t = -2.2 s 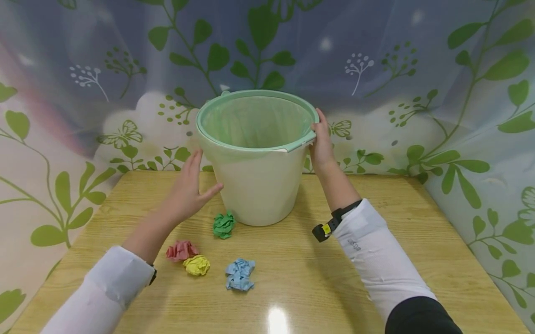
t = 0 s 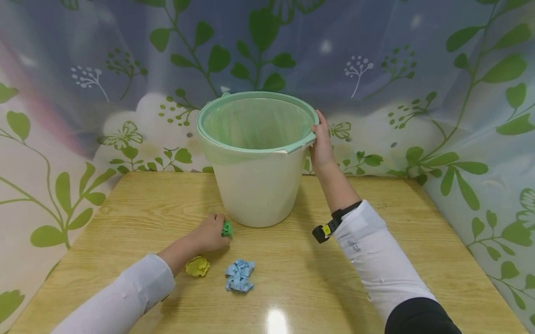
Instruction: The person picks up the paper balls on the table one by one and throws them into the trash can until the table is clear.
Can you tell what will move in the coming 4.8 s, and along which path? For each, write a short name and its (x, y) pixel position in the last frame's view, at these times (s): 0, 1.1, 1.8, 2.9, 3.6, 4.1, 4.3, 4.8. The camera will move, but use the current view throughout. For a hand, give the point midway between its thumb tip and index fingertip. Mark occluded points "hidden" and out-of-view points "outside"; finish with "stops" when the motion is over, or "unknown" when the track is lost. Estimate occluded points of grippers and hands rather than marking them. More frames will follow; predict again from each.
green crumpled paper ball: (227, 229) (192, 182) (176, 118) hidden hidden hidden hidden hidden
left hand: (229, 226) (197, 182) (185, 122) (231, 112) (228, 130) (232, 171) (239, 194) (258, 252)

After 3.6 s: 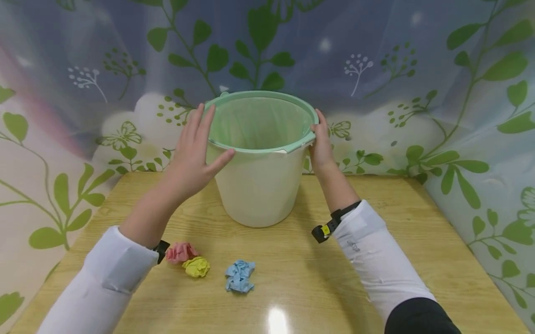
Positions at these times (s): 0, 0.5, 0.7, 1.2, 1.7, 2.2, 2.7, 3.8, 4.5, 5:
blue crumpled paper ball: (240, 276) (240, 276) (240, 276) (240, 276) (240, 276) (244, 281) (244, 278) (240, 238) (223, 185) (225, 139)
left hand: (227, 130) (231, 172) (237, 195) (257, 252) (259, 278) (255, 281) (253, 274) (247, 233) (237, 181) (239, 139)

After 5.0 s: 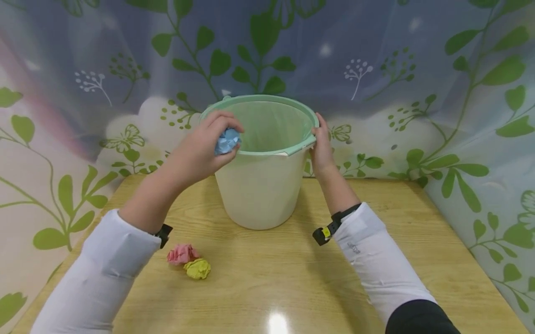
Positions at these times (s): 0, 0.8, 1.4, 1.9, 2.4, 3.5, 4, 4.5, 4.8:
blue crumpled paper ball: (227, 141) (237, 120) hidden hidden hidden hidden hidden hidden hidden
yellow crumpled paper ball: (197, 269) (197, 269) (197, 269) (197, 269) (197, 269) (197, 269) (197, 269) (208, 265) (212, 255)
left hand: (240, 141) (251, 122) (255, 109) (243, 117) (230, 143) (207, 244) (212, 262) (220, 261) (221, 254)

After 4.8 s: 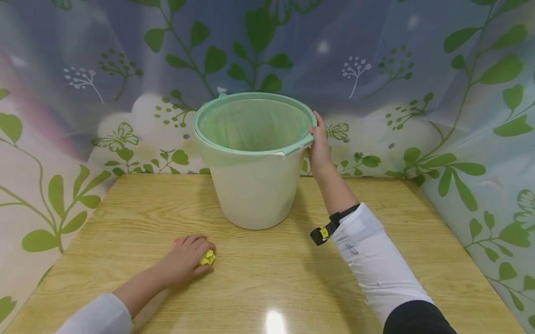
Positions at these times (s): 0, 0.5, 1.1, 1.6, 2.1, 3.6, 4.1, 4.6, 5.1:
yellow crumpled paper ball: (207, 258) (210, 246) (208, 219) (180, 170) (200, 120) hidden hidden hidden hidden
left hand: (217, 254) (220, 242) (217, 218) (192, 167) (211, 122) (243, 109) (210, 130) (204, 180) (221, 226)

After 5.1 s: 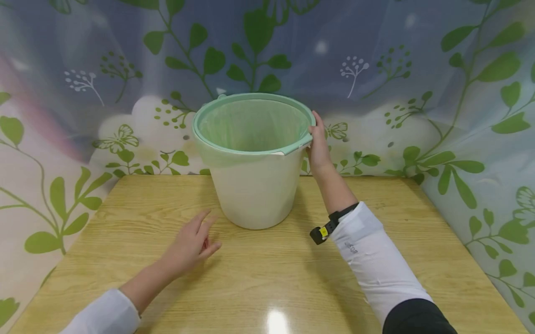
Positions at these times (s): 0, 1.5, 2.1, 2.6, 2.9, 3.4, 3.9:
pink crumpled paper ball: (206, 243) hidden hidden hidden (172, 173) (167, 126) (193, 89)
left hand: (222, 226) (209, 239) (208, 234) (194, 198) (184, 172) (182, 127) (210, 94)

